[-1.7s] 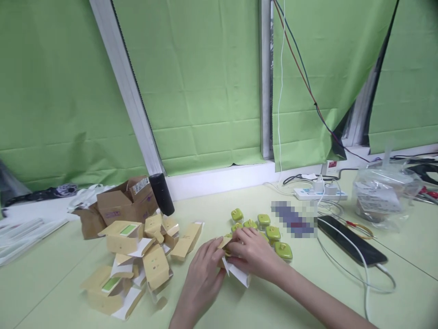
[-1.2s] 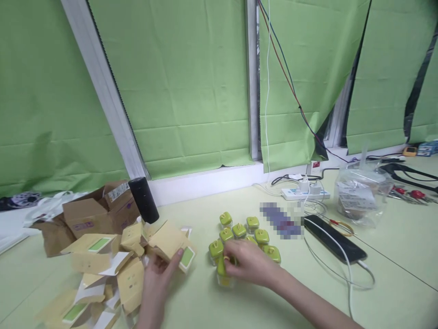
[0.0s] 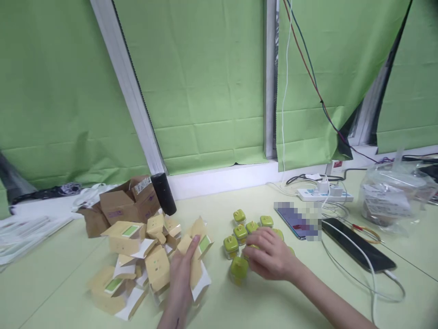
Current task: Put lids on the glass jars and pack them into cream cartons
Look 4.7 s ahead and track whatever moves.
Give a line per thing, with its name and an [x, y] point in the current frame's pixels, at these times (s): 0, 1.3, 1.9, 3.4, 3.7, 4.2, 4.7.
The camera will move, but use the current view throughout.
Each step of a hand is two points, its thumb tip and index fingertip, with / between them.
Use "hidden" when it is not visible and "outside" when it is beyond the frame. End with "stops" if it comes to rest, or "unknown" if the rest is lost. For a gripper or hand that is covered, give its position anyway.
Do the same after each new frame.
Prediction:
green lid with loop: [239, 267] [239, 267] [238, 276] [243, 283] stops
clear glass jar: [238, 278] [238, 278] [235, 288] [210, 266] stops
green lid with loop: [231, 243] [231, 243] [231, 243] [226, 231] [226, 234] [227, 242] [227, 242]
green lid with loop: [239, 216] [239, 216] [239, 216] [239, 216] [239, 216] [239, 216] [239, 203]
right hand: [252, 253]/[245, 254] [339, 274]/[323, 270] [241, 276]/[242, 268] [226, 221]/[226, 221] [238, 228]/[239, 227] [251, 205]/[251, 199] [241, 201]/[240, 196]

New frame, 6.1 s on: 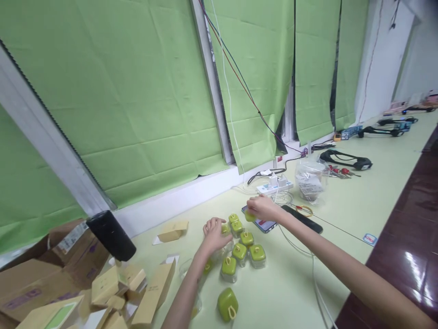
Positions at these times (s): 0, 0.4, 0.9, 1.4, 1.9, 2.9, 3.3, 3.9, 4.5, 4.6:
green lid with loop: [229, 266] [229, 266] [229, 266] hidden hidden [230, 266] [228, 265] [224, 254] stops
green lid with loop: [257, 253] [257, 253] [257, 253] [257, 253] [257, 253] [257, 253] [258, 252] [260, 250] [256, 235] [256, 236]
green lid with loop: [239, 251] [239, 251] [239, 251] [242, 251] [267, 245] [266, 252] stops
green lid with loop: [246, 239] [246, 239] [246, 239] [246, 239] [246, 239] [246, 226] hidden hidden hidden hidden
left hand: [231, 236]/[227, 223] [241, 235]/[234, 224] [241, 234]/[232, 224] [242, 253]/[241, 247] [251, 249]/[243, 229] [232, 269]/[228, 251] [233, 282]/[228, 270] [266, 275]/[254, 254] [264, 266]/[252, 242] [260, 264]/[248, 238]
right hand: [249, 211]/[251, 213] [238, 223]/[238, 219] [244, 214]/[244, 211] [240, 247]/[242, 251] [267, 236]/[270, 240] [247, 222]/[246, 224] [225, 255]/[228, 256] [254, 255]/[257, 251] [262, 229]/[262, 232] [263, 233]/[263, 235]

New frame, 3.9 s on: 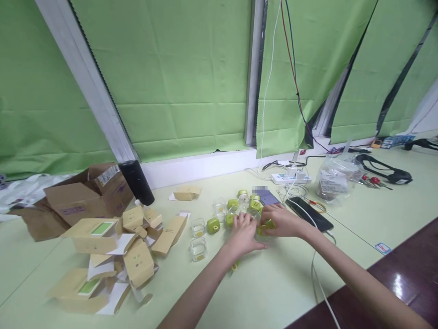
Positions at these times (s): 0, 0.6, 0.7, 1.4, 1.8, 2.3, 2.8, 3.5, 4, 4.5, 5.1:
green lid with loop: [234, 266] [234, 266] [234, 266] [231, 250] [231, 257] [229, 259] [230, 259] [233, 261] [232, 261] [230, 261] [220, 252]
green lid with loop: [214, 226] [214, 226] [214, 226] [214, 226] [214, 226] [214, 226] [214, 226] [214, 226] [210, 226] [232, 212] hidden
green lid with loop: [266, 226] [268, 212] [268, 211] [253, 256] stops
left hand: [267, 246]/[259, 228] [267, 239]/[259, 218] [264, 237]/[256, 214] [232, 253]/[231, 258] [234, 265]/[232, 248] [235, 269]/[233, 249] [235, 272]/[236, 251] [236, 276]/[235, 251] [236, 278]/[237, 253] [235, 274]/[236, 251] [225, 255]/[230, 253]
right hand: [259, 229]/[262, 226] [275, 207]/[274, 210] [276, 210]/[275, 213] [277, 237]/[275, 228] [254, 210]/[252, 201] [212, 206]/[206, 194] [244, 214]/[231, 211] [197, 201]/[197, 198] [212, 237]/[206, 227] [235, 215]/[234, 209] [234, 195]/[233, 193]

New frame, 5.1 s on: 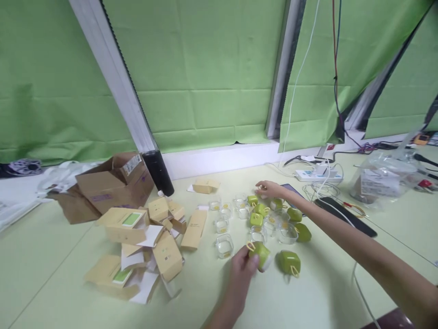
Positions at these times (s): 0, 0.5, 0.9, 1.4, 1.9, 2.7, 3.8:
green lid with loop: [259, 254] [251, 249] [255, 252] [249, 250] [250, 249] [256, 252] [261, 261]
red-handled screwdriver: hidden hidden [346, 200] [299, 259] [278, 265] [286, 272] [296, 295]
left hand: [260, 255]/[263, 252] [249, 244]/[257, 246] [253, 248]/[259, 247] [243, 241]/[252, 245] [249, 245]/[256, 249] [250, 244]/[267, 260] [259, 255]/[267, 265]
right hand: [257, 190]/[256, 187] [357, 194]/[354, 196] [342, 200]/[343, 197] [304, 267]/[298, 259] [279, 272]/[271, 264] [283, 281]/[285, 278] [278, 282]/[273, 280]

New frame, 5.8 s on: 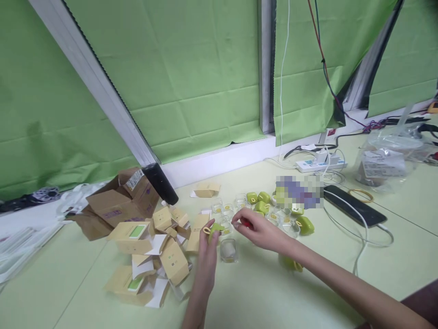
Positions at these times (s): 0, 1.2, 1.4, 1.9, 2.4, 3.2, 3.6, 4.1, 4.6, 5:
green lid with loop: hidden [236, 240] [235, 237] [217, 238] [225, 249] stops
clear glass jar: [229, 250] [229, 250] [229, 250] [229, 250] [227, 259] stops
green lid with loop: [261, 209] [261, 209] [261, 209] [261, 209] [261, 209] [264, 229] [266, 234] [270, 237] [266, 237] [262, 237]
red-handled screwdriver: [245, 222] [252, 243] [251, 243] [242, 248] [277, 210] [291, 206] [298, 259] [302, 265] [284, 249] [275, 247]
right hand: [236, 224]/[233, 226] [239, 249]/[249, 251] [239, 245]/[248, 247] [241, 243]/[238, 247] [271, 212]/[264, 213] [283, 210]/[273, 216] [295, 260]/[283, 257] [296, 265]/[283, 257] [293, 261]/[275, 251] [288, 261]/[272, 255]

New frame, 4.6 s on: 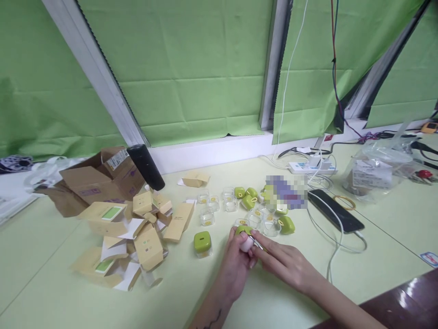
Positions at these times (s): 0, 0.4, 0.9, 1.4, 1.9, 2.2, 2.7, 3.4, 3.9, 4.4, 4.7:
green lid with loop: [244, 233] [241, 233] [239, 228] [243, 222] [227, 210] [228, 215] [236, 229] [241, 232] [250, 227] [249, 232] [253, 236]
red-handled screwdriver: [260, 247] [252, 245] [274, 248] [273, 217] [252, 217] [253, 228] [254, 227] [264, 239] [281, 245] [280, 250] [278, 245]
left hand: [247, 234]/[245, 235] [244, 238]/[243, 231] [243, 241]/[243, 224] [247, 225]/[248, 214] [229, 212]/[227, 201] [223, 214]/[225, 202] [231, 218]/[240, 227] [245, 227]/[248, 238] [244, 225]/[250, 224] [251, 233]/[249, 228] [258, 239]/[256, 236]
right hand: [267, 259]/[251, 248] [262, 259]/[248, 251] [268, 243]/[251, 238] [264, 215]/[255, 212] [247, 220]/[244, 217] [239, 219]/[238, 214] [247, 230]/[242, 223] [251, 232]/[248, 237] [265, 234]/[256, 230] [266, 237]/[257, 237] [265, 238]/[256, 241]

